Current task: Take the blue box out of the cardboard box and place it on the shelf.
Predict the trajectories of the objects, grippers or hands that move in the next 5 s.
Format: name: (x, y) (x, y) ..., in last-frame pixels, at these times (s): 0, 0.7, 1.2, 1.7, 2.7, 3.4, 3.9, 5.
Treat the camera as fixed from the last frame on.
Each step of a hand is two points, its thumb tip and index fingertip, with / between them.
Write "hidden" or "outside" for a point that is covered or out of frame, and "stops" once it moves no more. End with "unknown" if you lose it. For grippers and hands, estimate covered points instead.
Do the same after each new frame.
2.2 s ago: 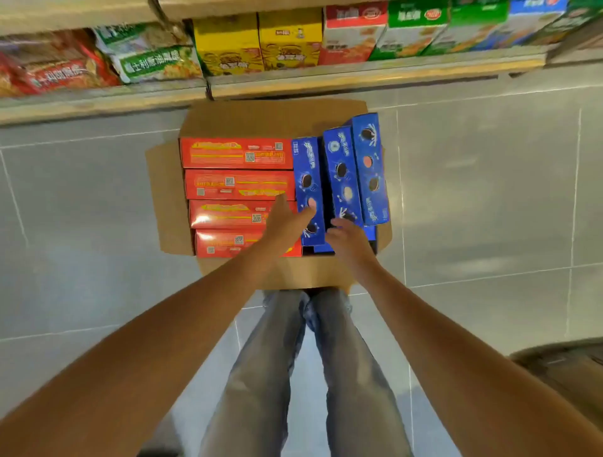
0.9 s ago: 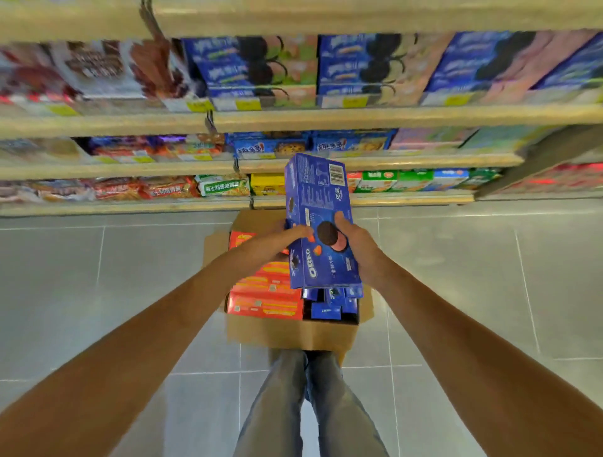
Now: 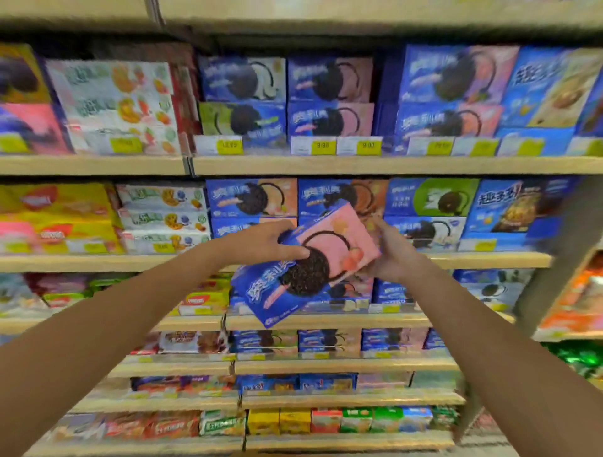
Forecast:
blue and pink Oreo box: (306, 264) (331, 196) (309, 91) (309, 111) (325, 78) (332, 76) stops
left hand: (311, 253)/(294, 240) (296, 159)/(278, 158) (263, 91)/(257, 89) (279, 120)/(269, 108) (284, 77)/(274, 71) (293, 100)/(292, 80) (295, 110)/(294, 102) (286, 448)/(286, 445)
right hand: (367, 217)/(346, 234) (377, 172)/(370, 180) (355, 77)/(361, 89) (347, 106)/(349, 106) (348, 78)/(362, 65) (344, 104)/(345, 92) (329, 117)/(322, 107) (322, 456)/(318, 449)

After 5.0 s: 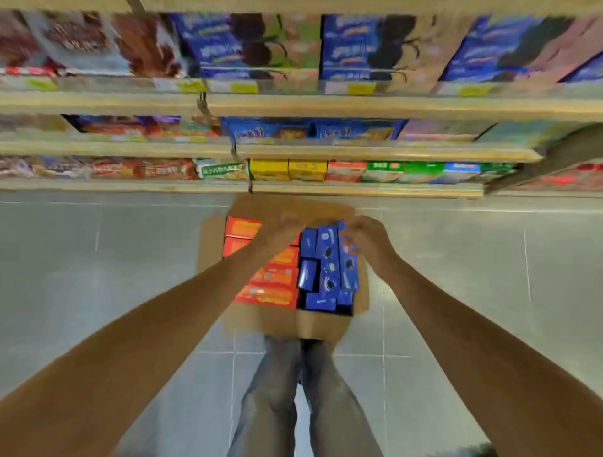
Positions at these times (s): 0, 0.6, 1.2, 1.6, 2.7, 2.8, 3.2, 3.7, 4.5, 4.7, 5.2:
light blue coconut Oreo box: (328, 261) (327, 259) (315, 260) (314, 247) hidden hidden hidden hidden hidden hidden hidden
left hand: (297, 224)/(297, 225) (330, 258)/(322, 261) (315, 263)/(314, 262) (307, 244)/(308, 245) unknown
right hand: (347, 235)/(345, 231) (341, 270)/(337, 263) (330, 275)/(325, 271) (330, 242)/(321, 257) unknown

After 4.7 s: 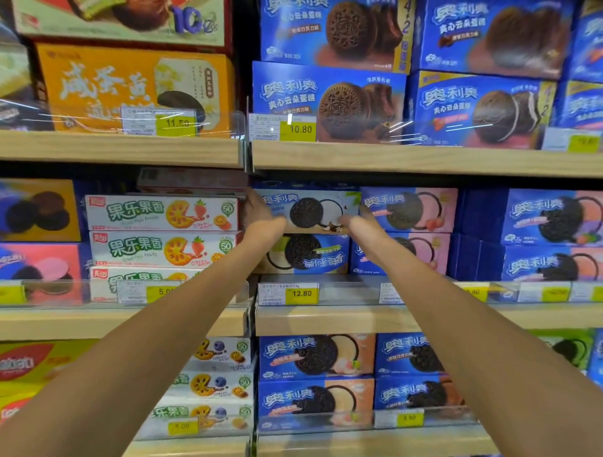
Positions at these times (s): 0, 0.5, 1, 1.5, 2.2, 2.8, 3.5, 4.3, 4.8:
left hand: (281, 218)/(248, 188) (277, 218)/(264, 196) (292, 230)/(294, 215) (362, 332)/(376, 330) outside outside outside outside outside
right hand: (331, 219)/(346, 209) (337, 221)/(347, 207) (347, 226)/(344, 220) (416, 341)/(411, 348) outside outside outside outside outside

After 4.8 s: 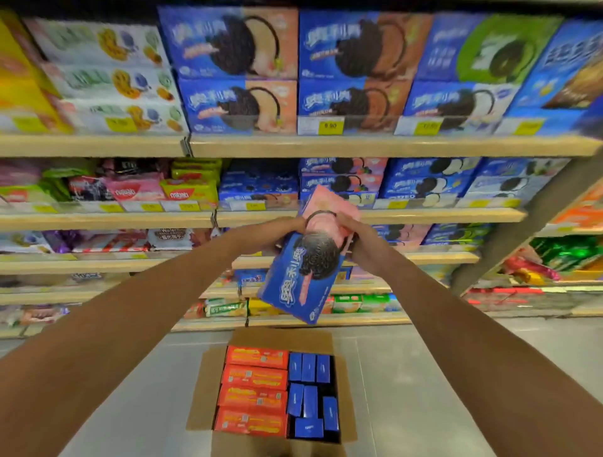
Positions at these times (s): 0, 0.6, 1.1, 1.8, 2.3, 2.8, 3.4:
blue and pink Oreo box: (310, 254) (335, 88) outside outside outside outside outside
left hand: (310, 234)/(302, 239) (348, 14)/(344, 22) outside outside outside outside outside
right hand: (335, 216)/(325, 224) (415, 3)/(403, 28) outside outside outside outside outside

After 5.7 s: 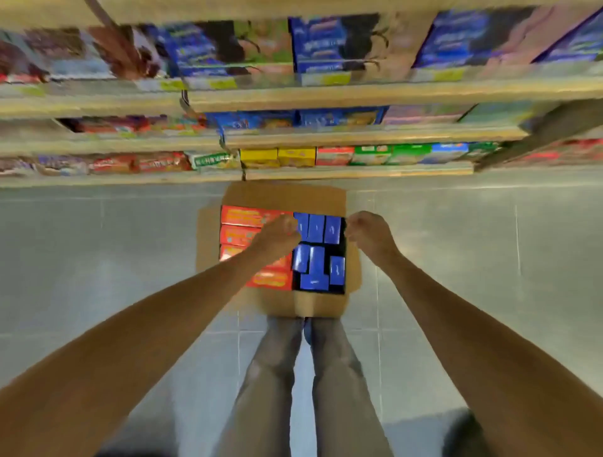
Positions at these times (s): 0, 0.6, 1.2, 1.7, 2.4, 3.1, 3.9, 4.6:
blue and green Oreo box: (315, 282) (315, 282) (311, 283) (312, 291) (320, 297) (291, 33) hidden hidden
left hand: (302, 231)/(300, 231) (305, 282)/(307, 280) (304, 292)/(304, 289) (295, 296)/(303, 290) (283, 276)/(285, 279) outside unknown
right hand: (351, 226)/(346, 230) (330, 290)/(329, 289) (322, 288)/(324, 286) (323, 283)/(327, 288) (341, 298)/(341, 300) outside unknown

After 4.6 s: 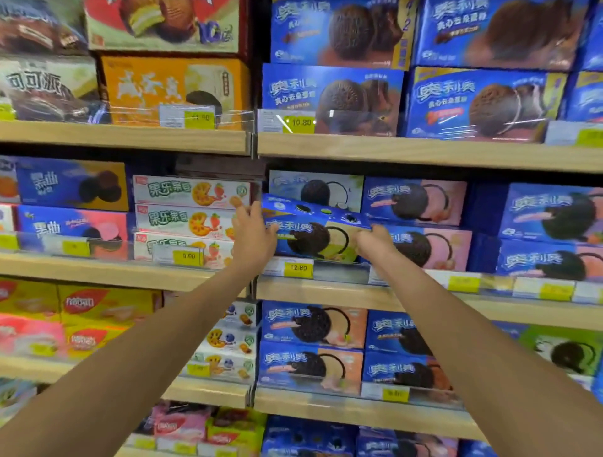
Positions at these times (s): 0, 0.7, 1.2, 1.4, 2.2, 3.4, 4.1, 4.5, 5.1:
blue and green Oreo box: (314, 232) (309, 244) (307, 241) (307, 240) (310, 240) hidden hidden hidden hidden
left hand: (275, 222)/(262, 201) (313, 242)/(309, 211) (306, 239)/(304, 215) (307, 239)/(305, 214) (321, 239)/(311, 214) outside outside outside outside
right hand: (357, 237)/(368, 228) (393, 249)/(399, 219) (393, 247)/(397, 217) (394, 246)/(398, 217) (398, 246)/(405, 224) outside outside outside outside

